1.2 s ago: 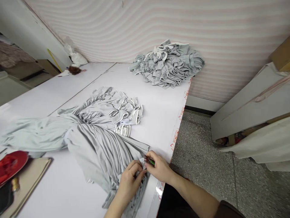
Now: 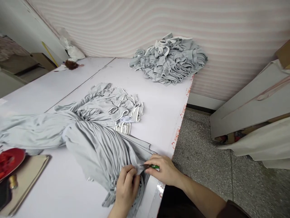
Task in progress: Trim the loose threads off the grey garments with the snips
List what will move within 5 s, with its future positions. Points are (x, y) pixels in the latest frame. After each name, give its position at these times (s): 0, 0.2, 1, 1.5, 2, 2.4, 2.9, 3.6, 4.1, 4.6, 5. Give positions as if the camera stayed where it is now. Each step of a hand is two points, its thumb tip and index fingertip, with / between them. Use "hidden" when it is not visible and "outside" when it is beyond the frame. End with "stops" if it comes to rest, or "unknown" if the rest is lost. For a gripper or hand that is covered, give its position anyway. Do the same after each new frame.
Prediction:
green-handled thread snips: (151, 167) (152, 166) (148, 165) (156, 157) (153, 159) (150, 167) (150, 168) (149, 163) (149, 164) (157, 155) (158, 154)
left hand: (134, 172)/(138, 172) (134, 172)/(138, 173) (133, 161)/(134, 157) (137, 166)/(136, 168) (143, 167)/(145, 170) (136, 173)/(139, 171) (135, 174)/(138, 175) (134, 165)/(133, 159) (135, 162)/(134, 157) (136, 168)/(139, 169) (146, 162)/(147, 165)
right hand: (145, 170)/(142, 166) (146, 169)/(143, 166) (143, 169)/(142, 163) (152, 159)/(150, 157) (155, 162)/(150, 160) (146, 171)/(143, 166) (144, 172)/(142, 168) (146, 168)/(144, 163) (143, 167)/(142, 164) (155, 157)/(153, 155) (157, 158)/(156, 154)

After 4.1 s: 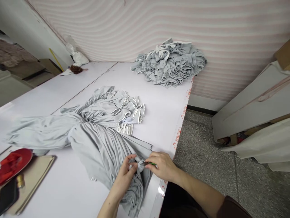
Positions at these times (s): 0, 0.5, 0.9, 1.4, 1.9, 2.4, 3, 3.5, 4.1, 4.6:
green-handled thread snips: (150, 163) (159, 156) (159, 154) (152, 164) (153, 166) (153, 168) (150, 164) (152, 163) (157, 157) (154, 164)
left hand: (137, 162)/(136, 157) (138, 167)/(141, 168) (148, 162)/(149, 165) (137, 172)/(140, 173) (136, 172)/(138, 177) (136, 172)/(138, 177) (134, 162)/(134, 157) (135, 159)/(135, 156) (138, 167)/(135, 171) (138, 179)/(135, 178)
right hand: (145, 167)/(144, 164) (157, 157)/(155, 155) (159, 158)/(157, 154) (150, 169)/(146, 164) (148, 168)/(145, 166) (147, 169)/(144, 166) (148, 167)/(146, 162) (147, 165)/(145, 162) (153, 159)/(152, 158) (154, 165)/(154, 164)

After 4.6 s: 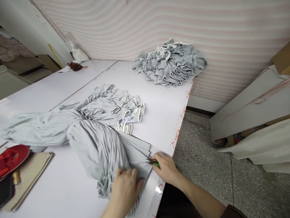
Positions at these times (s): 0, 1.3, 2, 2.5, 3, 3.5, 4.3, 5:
green-handled thread snips: (153, 162) (149, 170) (145, 169) (149, 165) (155, 160) (152, 171) (148, 170) (153, 155)
left hand: (137, 177)/(134, 176) (134, 177)/(136, 180) (131, 166)/(132, 161) (136, 168)/(136, 165) (146, 169)/(147, 170) (136, 176)/(139, 176) (134, 167)/(134, 163) (136, 170)/(135, 172)
right hand: (152, 163)/(152, 162) (143, 174)/(142, 170) (142, 174)/(141, 168) (146, 168)/(145, 165) (154, 162)/(153, 162) (147, 175)/(144, 169) (144, 175)/(143, 168) (151, 159)/(148, 155)

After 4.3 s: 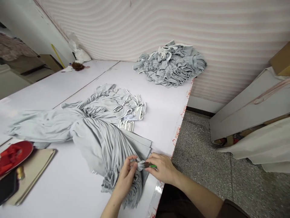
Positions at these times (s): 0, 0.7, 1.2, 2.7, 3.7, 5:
green-handled thread snips: (150, 165) (155, 152) (150, 149) (147, 160) (139, 158) (149, 144)
stack of long grey garments: (101, 142) (102, 141) (101, 140) (101, 139) (101, 139) (100, 136)
left hand: (136, 161)/(136, 158) (138, 165)/(137, 167) (143, 158)/(143, 160) (132, 165)/(134, 165) (130, 155)/(131, 153) (138, 152)/(139, 156)
right hand: (146, 170)/(145, 163) (152, 155)/(150, 151) (149, 152)/(148, 149) (141, 163)/(139, 159) (137, 162)/(137, 158) (147, 146)/(146, 144)

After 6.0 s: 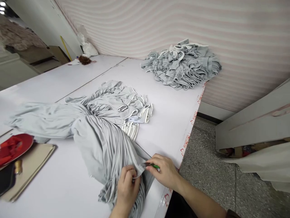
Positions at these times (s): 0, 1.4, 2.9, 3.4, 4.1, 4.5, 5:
green-handled thread snips: (152, 165) (136, 175) (135, 194) (128, 184) (118, 192) (119, 195) (142, 181)
stack of long grey garments: (103, 139) (94, 146) (92, 145) (92, 146) (90, 149) (92, 149) (89, 150)
left hand: (134, 172)/(136, 178) (111, 205)/(114, 212) (113, 207)/outside (104, 200)/(108, 189) (102, 194)/(106, 187) (104, 191)/(106, 185) (87, 201)/(92, 194)
right hand: (147, 169)/(144, 165) (138, 174)/(134, 172) (128, 199)/(125, 196) (131, 187)/(125, 187) (117, 198)/(116, 192) (116, 200)/(114, 193) (138, 187)/(135, 181)

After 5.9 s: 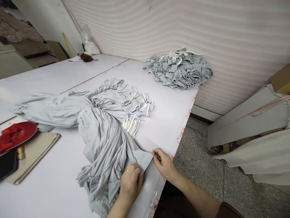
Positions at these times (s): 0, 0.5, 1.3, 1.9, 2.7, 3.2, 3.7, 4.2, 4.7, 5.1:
green-handled thread snips: (157, 157) (155, 165) (150, 164) (147, 162) (148, 159) (152, 152) (148, 160) (148, 163) (147, 163) (145, 159)
left hand: (138, 170)/(142, 173) (138, 170)/(141, 176) (136, 171)/(139, 176) (135, 158)/(134, 151) (141, 157)/(138, 163) (132, 160)/(135, 157) (130, 168)/(134, 173) (131, 169)/(134, 175) (131, 169)/(135, 176) (130, 162)/(131, 158)
right hand: (155, 157)/(152, 155) (149, 168)/(146, 165) (147, 169)/(145, 163) (142, 165)/(142, 162) (146, 162)/(148, 157) (146, 155)/(146, 152) (146, 163)/(143, 160) (141, 167)/(139, 163) (141, 167)/(139, 165) (145, 162)/(141, 160)

